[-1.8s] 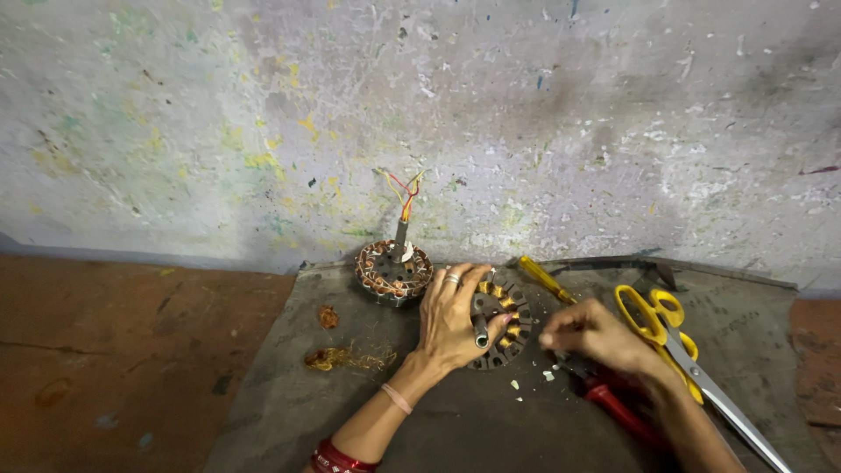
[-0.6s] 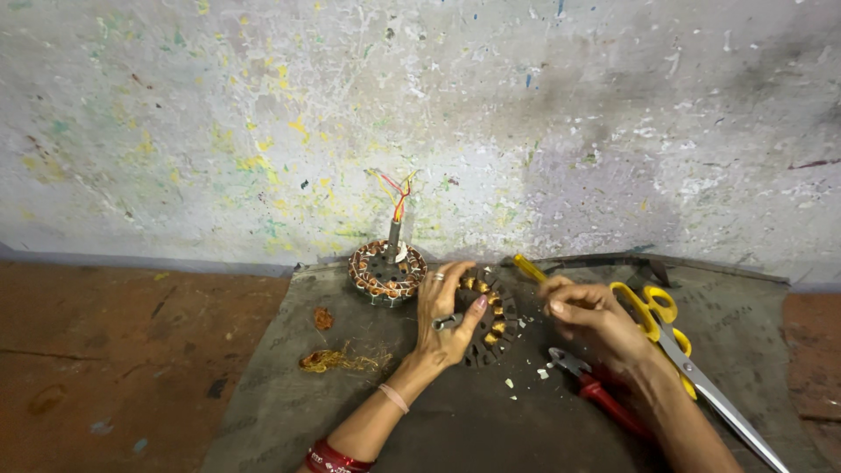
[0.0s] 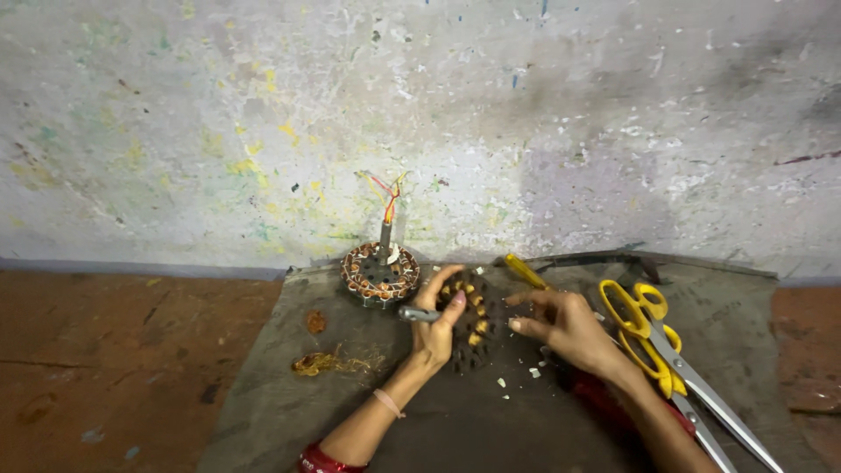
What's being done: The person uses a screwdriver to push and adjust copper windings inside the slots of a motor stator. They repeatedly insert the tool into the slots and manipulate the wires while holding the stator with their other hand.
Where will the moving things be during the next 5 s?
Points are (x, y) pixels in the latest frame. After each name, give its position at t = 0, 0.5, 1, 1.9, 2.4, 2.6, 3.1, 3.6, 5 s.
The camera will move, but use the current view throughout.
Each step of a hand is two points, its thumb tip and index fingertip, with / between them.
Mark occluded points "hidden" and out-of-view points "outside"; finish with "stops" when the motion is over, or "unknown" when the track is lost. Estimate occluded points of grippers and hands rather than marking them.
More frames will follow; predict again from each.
dark slotted stator with partial copper windings: (460, 319) (476, 333) stops
left hand: (465, 293)/(461, 268) (486, 307)/(472, 274) (490, 309)/(472, 276) (483, 307)/(463, 276) (489, 311)/(469, 278) (486, 310)/(467, 277) (488, 311)/(467, 277) (488, 310)/(468, 277) (492, 314)/(474, 281)
right hand: (518, 329)/(520, 310) (533, 310)/(538, 301) (537, 303)/(532, 302) (528, 332)/(525, 323) (540, 302)/(535, 300) (537, 302)/(531, 301) (526, 323)/(527, 314) (537, 322)/(534, 314) (527, 341)/(528, 343)

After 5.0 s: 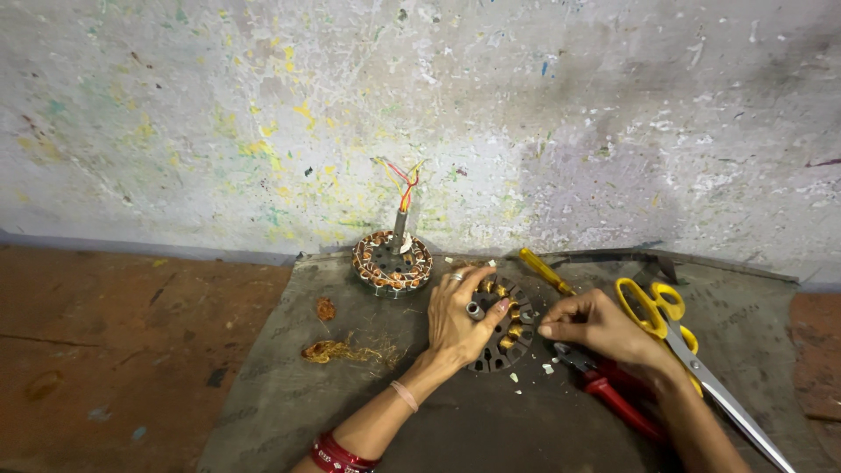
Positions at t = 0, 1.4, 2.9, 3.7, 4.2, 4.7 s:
right hand: (542, 335)/(542, 337) (573, 301)/(568, 309) (557, 306)/(553, 314) (548, 318)/(545, 313) (549, 301)/(545, 298) (540, 325)/(542, 324)

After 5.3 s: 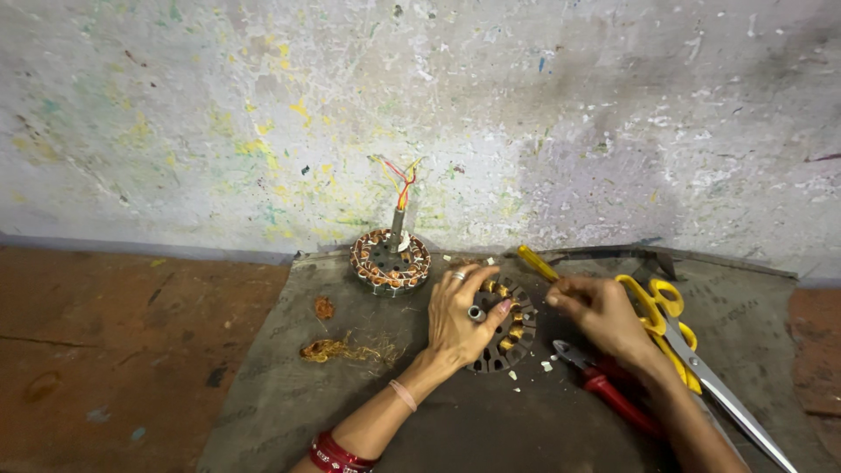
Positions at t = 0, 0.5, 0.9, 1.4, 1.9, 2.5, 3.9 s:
right hand: (555, 302)/(553, 300) (544, 313)/(545, 319) (546, 332)/(543, 326) (546, 302)/(545, 294) (545, 309)/(546, 318) (547, 331)/(546, 325) (541, 330)/(538, 321)

